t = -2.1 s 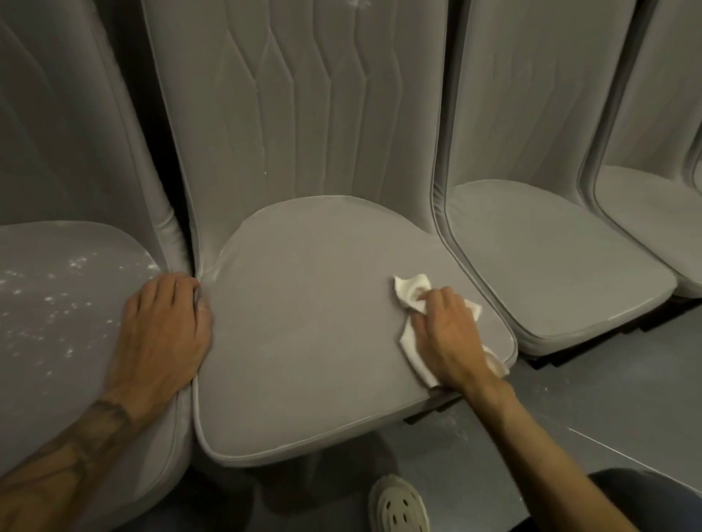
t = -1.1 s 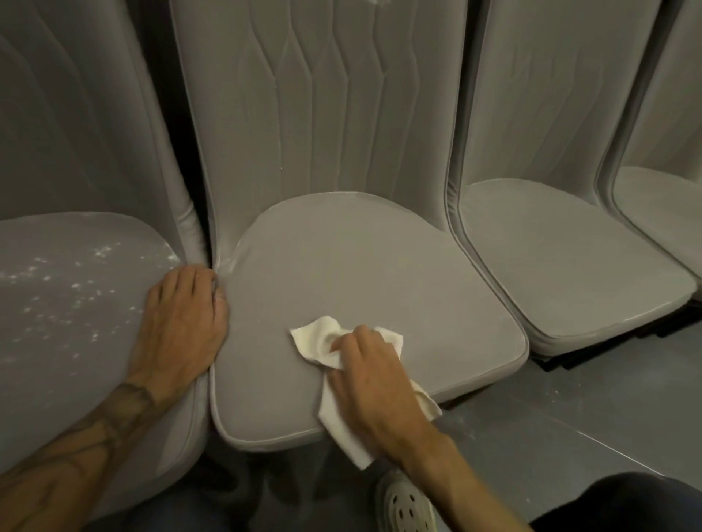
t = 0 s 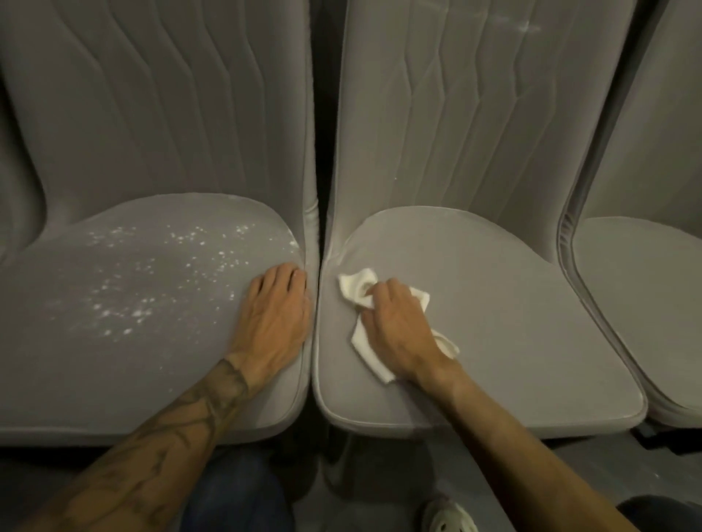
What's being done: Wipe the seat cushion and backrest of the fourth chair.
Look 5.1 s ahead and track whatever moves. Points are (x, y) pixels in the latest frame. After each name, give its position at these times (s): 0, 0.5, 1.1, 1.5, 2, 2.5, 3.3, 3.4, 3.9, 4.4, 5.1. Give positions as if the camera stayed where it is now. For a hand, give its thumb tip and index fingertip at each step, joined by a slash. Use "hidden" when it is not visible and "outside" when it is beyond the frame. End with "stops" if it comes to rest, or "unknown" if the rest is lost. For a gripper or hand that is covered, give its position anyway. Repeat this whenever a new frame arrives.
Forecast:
white cleaning cloth: (386, 322) (354, 311) (358, 342) (364, 409) (432, 410) (574, 405) (525, 303) (523, 304) (487, 240) (473, 229) (415, 223)
left hand: (298, 291)/(299, 291) (295, 300)/(300, 284) (292, 307)/(296, 284) (294, 298)/(295, 289) (296, 292)/(295, 288) (301, 293)/(297, 286) (308, 293)/(300, 287) (311, 289)/(303, 284) (337, 264)/(325, 258) (331, 264)/(324, 255) (329, 267)/(323, 256)
right hand: (366, 305)/(372, 299) (334, 301)/(342, 296) (331, 325)/(339, 320) (336, 393)/(342, 386) (415, 396)/(418, 392) (570, 393)/(575, 398) (515, 281)/(531, 286) (514, 296)/(523, 295) (485, 229)/(481, 225) (478, 225)/(472, 224) (417, 220)/(411, 209)

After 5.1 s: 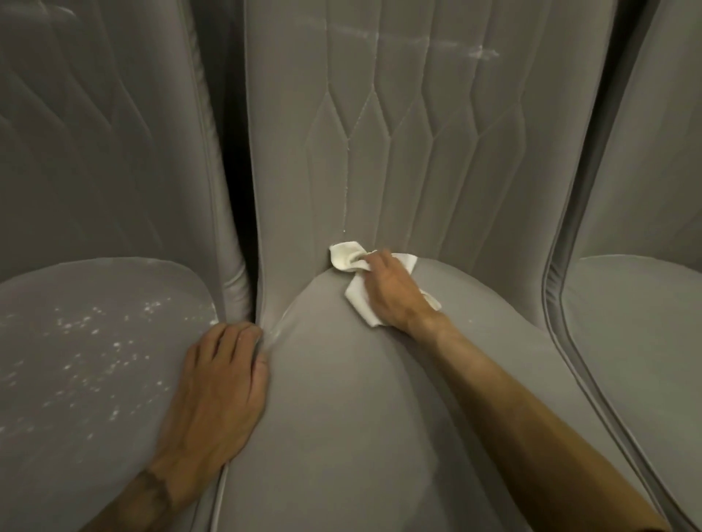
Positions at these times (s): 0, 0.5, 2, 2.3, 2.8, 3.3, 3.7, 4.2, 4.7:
white cleaning cloth: (375, 281) (380, 279) (306, 341) (320, 367) (373, 358) (313, 353) (305, 378) (292, 392) outside
left hand: (256, 357)/(254, 338) (258, 355)/(255, 335) (231, 371)/(244, 339) (224, 376)/(239, 337) (232, 372)/(244, 339) (229, 377)/(245, 338) (236, 373)/(249, 339) (231, 372)/(233, 341) (237, 369)/(237, 342)
right hand: (377, 278)/(370, 263) (379, 271)/(373, 260) (302, 330)/(292, 320) (308, 356)/(300, 352) (371, 349)/(364, 339) (307, 345)/(294, 328) (297, 369)/(285, 366) (276, 380)/(269, 372) outside

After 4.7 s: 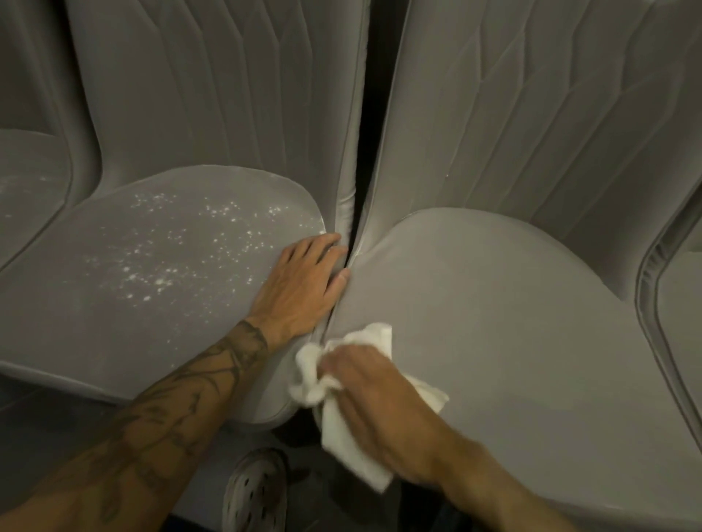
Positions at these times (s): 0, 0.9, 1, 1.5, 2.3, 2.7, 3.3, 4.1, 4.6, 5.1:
white cleaning cloth: (358, 396) (428, 214) (454, 183) (641, 95) outside outside outside outside outside outside
left hand: (344, 270)/(341, 252) (413, 125)/(398, 76) (426, 92)/(405, 39) (438, 34)/outside stops
right hand: (337, 381)/(326, 377) (429, 184)/(419, 185) (468, 157)/(461, 153) (630, 85)/(651, 61) outside outside outside outside outside outside

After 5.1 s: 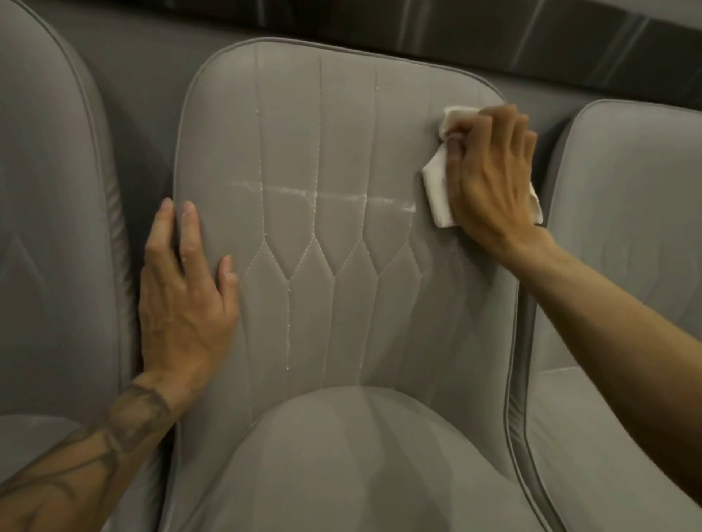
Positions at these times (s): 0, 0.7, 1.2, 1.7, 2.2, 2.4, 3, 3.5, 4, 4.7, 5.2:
white cleaning cloth: (467, 170) (456, 247) (457, 273) (451, 295) (443, 322) (439, 392) (466, 213) (424, 189) (401, 194) (404, 163) (387, 179)
right hand: (455, 140)/(459, 136) (432, 227)/(436, 209) (431, 255)/(430, 236) (425, 283)/(421, 265) (426, 308)/(418, 292) (414, 392)/(406, 376) (455, 189)/(461, 174) (414, 162)/(423, 149) (395, 166)/(405, 152) (389, 139)/(395, 124) (377, 151)/(385, 140)

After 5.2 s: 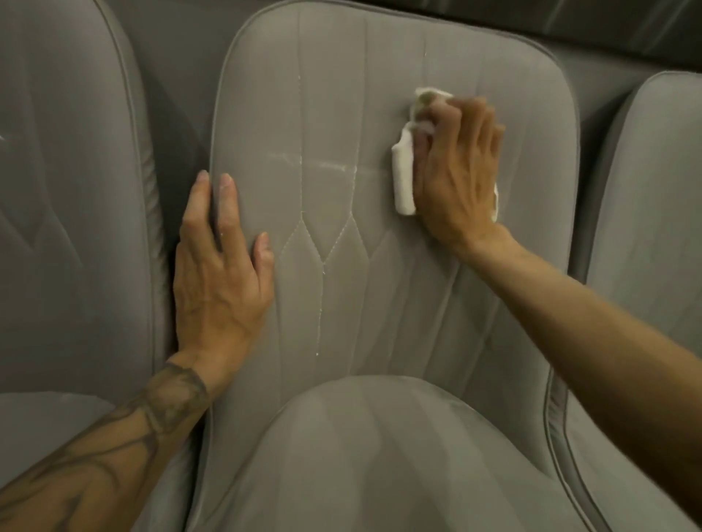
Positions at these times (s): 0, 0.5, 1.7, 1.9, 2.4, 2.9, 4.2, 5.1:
white cleaning cloth: (432, 156) (438, 160) (401, 328) (426, 213) (405, 282) (399, 282) (336, 172) (293, 187)
left hand: (252, 230)/(212, 179) (250, 230)/(209, 179) (252, 231)/(212, 179) (253, 230)/(214, 178) (253, 232)/(213, 178) (252, 267)/(217, 206) (254, 277)/(218, 215) (208, 265)/(195, 203)
right hand: (424, 125)/(432, 113) (432, 128)/(441, 116) (385, 310)/(382, 296) (425, 187)/(432, 175) (395, 260)/(399, 246) (389, 262)/(394, 246) (328, 139)/(336, 118) (275, 158)/(282, 149)

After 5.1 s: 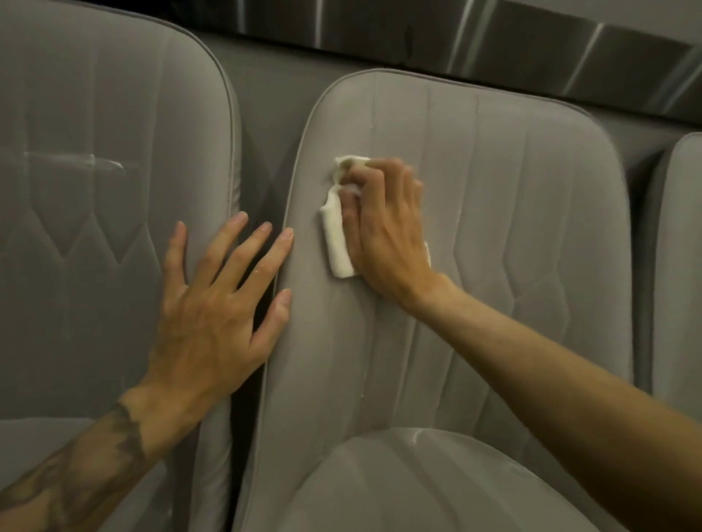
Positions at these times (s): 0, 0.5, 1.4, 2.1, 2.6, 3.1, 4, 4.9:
white cleaning cloth: (360, 217) (372, 217) (387, 331) (369, 390) (330, 229) (304, 232) outside (518, 509)
left hand: (278, 284)/(274, 226) (276, 284)/(270, 225) (277, 282)/(273, 225) (275, 285)/(269, 228) (276, 286)/(266, 231) (261, 286)/(258, 267) (273, 298)/(253, 279) (276, 298)/(255, 281)
right hand: (348, 189)/(353, 183) (356, 188)/(360, 178) (373, 314)/(371, 301) (348, 370)/(342, 361) (322, 201)/(328, 192) (300, 202)/(309, 195) (319, 502)/(324, 502) (525, 495)/(524, 470)

